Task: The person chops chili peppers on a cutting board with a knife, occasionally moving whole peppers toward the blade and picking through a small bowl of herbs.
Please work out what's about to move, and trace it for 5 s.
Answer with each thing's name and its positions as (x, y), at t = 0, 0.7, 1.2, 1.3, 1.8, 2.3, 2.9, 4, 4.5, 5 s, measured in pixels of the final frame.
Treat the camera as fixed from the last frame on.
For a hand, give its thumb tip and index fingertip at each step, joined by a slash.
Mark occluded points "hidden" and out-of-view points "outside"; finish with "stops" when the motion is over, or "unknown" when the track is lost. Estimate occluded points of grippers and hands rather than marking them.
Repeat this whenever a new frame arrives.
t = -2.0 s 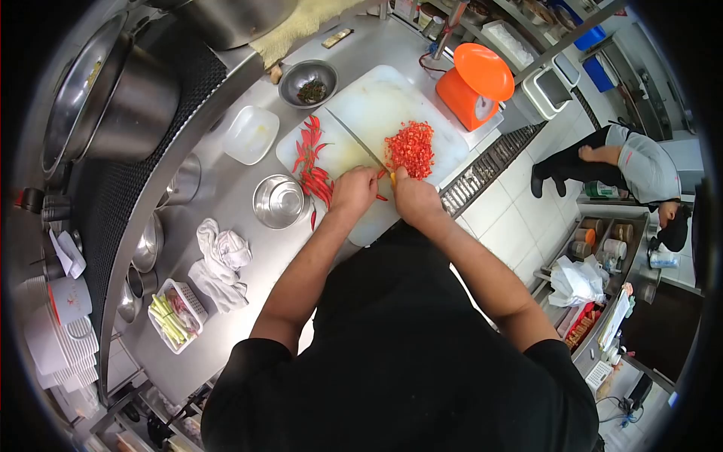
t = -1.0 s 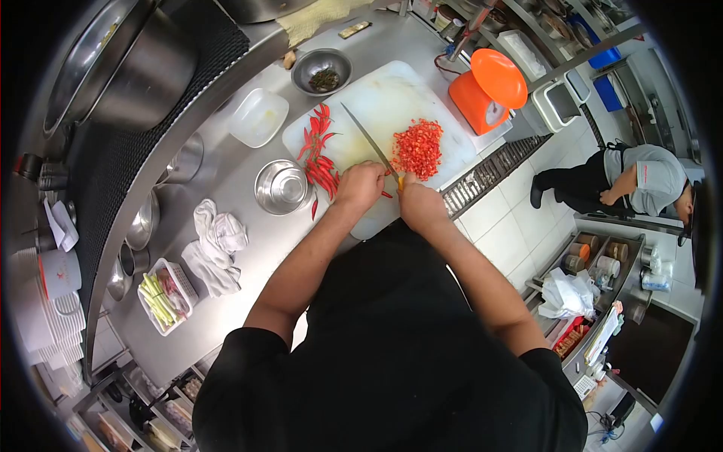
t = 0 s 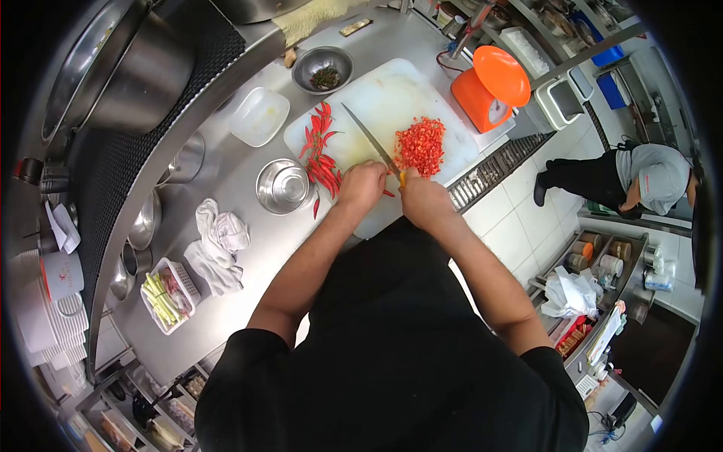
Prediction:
knife with yellow handle: (375, 142) (374, 142) (391, 144) (392, 142) (394, 143) (388, 147) (376, 142) stops
red chili pepper: (386, 192) (386, 192) (386, 192) (386, 192) (385, 192) (389, 188) (387, 174) stops
left hand: (380, 175)/(380, 177) (381, 175)/(380, 176) (341, 77)/(337, 68) (336, 82)/(331, 69) (373, 189)/(378, 182) (382, 190)/(383, 186) (383, 178)/(380, 177) stops
right hand: (403, 191)/(414, 184) (399, 192)/(412, 184) (415, 192)/(429, 184) (415, 190)/(429, 184) (416, 191)/(429, 185) (413, 196)/(425, 188) (407, 189)/(417, 183) stops

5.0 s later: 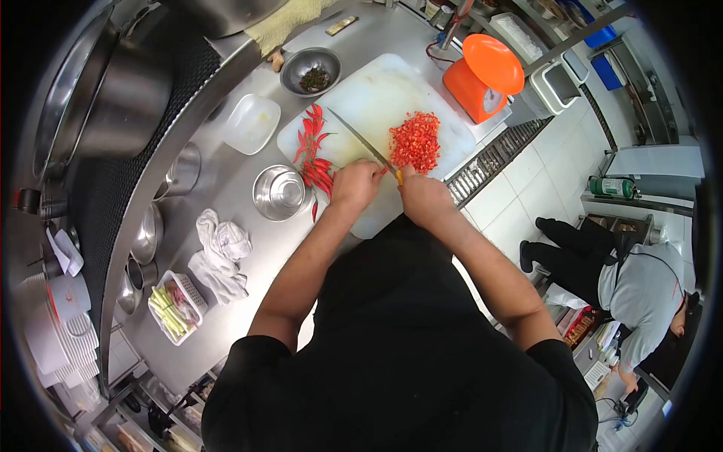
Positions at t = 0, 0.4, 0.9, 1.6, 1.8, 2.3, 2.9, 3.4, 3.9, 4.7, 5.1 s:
knife with yellow handle: (366, 144) (365, 143) (367, 146) (364, 146) (364, 149) (383, 144) stops
red chili pepper: (361, 192) (361, 192) (361, 192) (361, 192) (361, 192) (361, 192) (361, 192) (361, 192) (361, 192) (369, 189) (387, 168)
red chili pepper: hidden hidden hidden hidden hidden hidden hidden hidden (355, 182) (339, 147) (339, 147)
left hand: (380, 173)/(377, 173) (380, 173)/(378, 172) (378, 176)/(376, 175) (379, 176)/(377, 174) (378, 177)/(376, 175) (376, 175)/(374, 175) (330, 104)/(331, 97) (345, 185)/(351, 180) (352, 186)/(355, 181) (368, 195)/(361, 191) (387, 174)/(383, 169)
right hand: (405, 188)/(412, 180) (401, 187)/(410, 180) (400, 193)/(411, 183) (397, 192)/(409, 184) (396, 196)/(408, 188) (414, 191)/(427, 183) stops

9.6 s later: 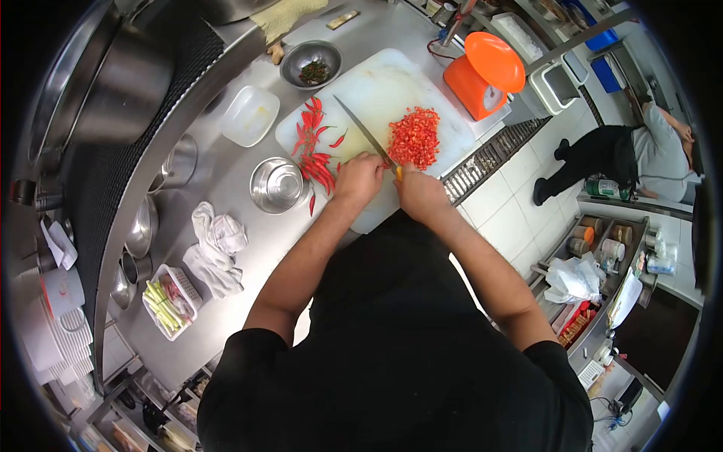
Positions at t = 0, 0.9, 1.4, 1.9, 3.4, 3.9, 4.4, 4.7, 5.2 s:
knife with yellow handle: (369, 136) (366, 137) (367, 136) (368, 137) (388, 132) (378, 134) (374, 130) stops
red chili pepper: (338, 141) (338, 141) (338, 141) (338, 141) (363, 143) (384, 162) stops
left hand: (379, 169)/(379, 165) (378, 170)/(378, 167) (379, 168)/(377, 168) (380, 169)/(376, 168) (365, 148)/(360, 142) (381, 165)/(379, 160) stops
right hand: (398, 184)/(412, 178) (396, 186)/(410, 178) (397, 184)/(411, 176) (397, 185)/(412, 178) (412, 182)/(426, 176) (406, 181)/(420, 174) (404, 177)/(416, 171) stops

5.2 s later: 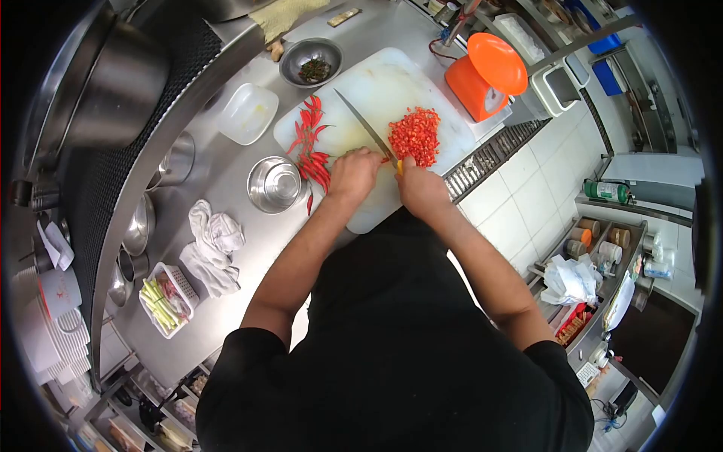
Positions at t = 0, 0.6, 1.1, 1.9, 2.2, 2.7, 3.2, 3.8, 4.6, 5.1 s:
left hand: (377, 164)/(374, 164) (383, 167)/(377, 164) (378, 167)/(376, 165) (378, 166)/(374, 165) (380, 164)/(378, 163) (378, 166)/(377, 164) (378, 167)/(376, 166) (377, 167)/(375, 165) (307, 74)/(304, 70) (326, 129)/(324, 124)
right hand: (398, 180)/(412, 174) (401, 181)/(414, 173) (402, 185)/(414, 177) (399, 185)/(411, 177) (398, 179)/(409, 173) (397, 182)/(409, 176) (397, 185)/(409, 177) (394, 185)/(406, 177) (410, 184)/(425, 179) (412, 185)/(426, 178)

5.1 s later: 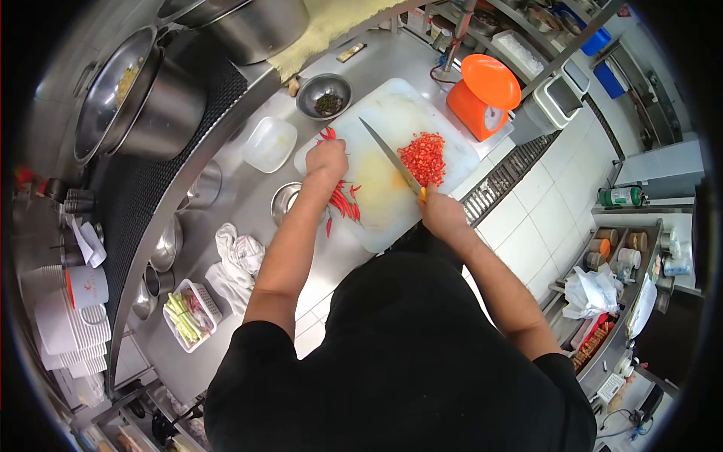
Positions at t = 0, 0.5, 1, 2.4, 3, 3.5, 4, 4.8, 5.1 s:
knife with yellow handle: (393, 157) (392, 158) (388, 158) (383, 157) (378, 156) stops
left hand: (341, 157)/(339, 152) (390, 181)/(382, 182) (385, 185)/(386, 179) (390, 187)/(387, 184) (391, 186)/(388, 183) (390, 189)/(387, 185) stops
right hand: (421, 204)/(434, 197) (420, 203)/(431, 197) (416, 203)/(427, 196) (415, 201)/(423, 195) (410, 198)/(418, 192) (411, 198)/(418, 191) (408, 199)/(418, 192) stops

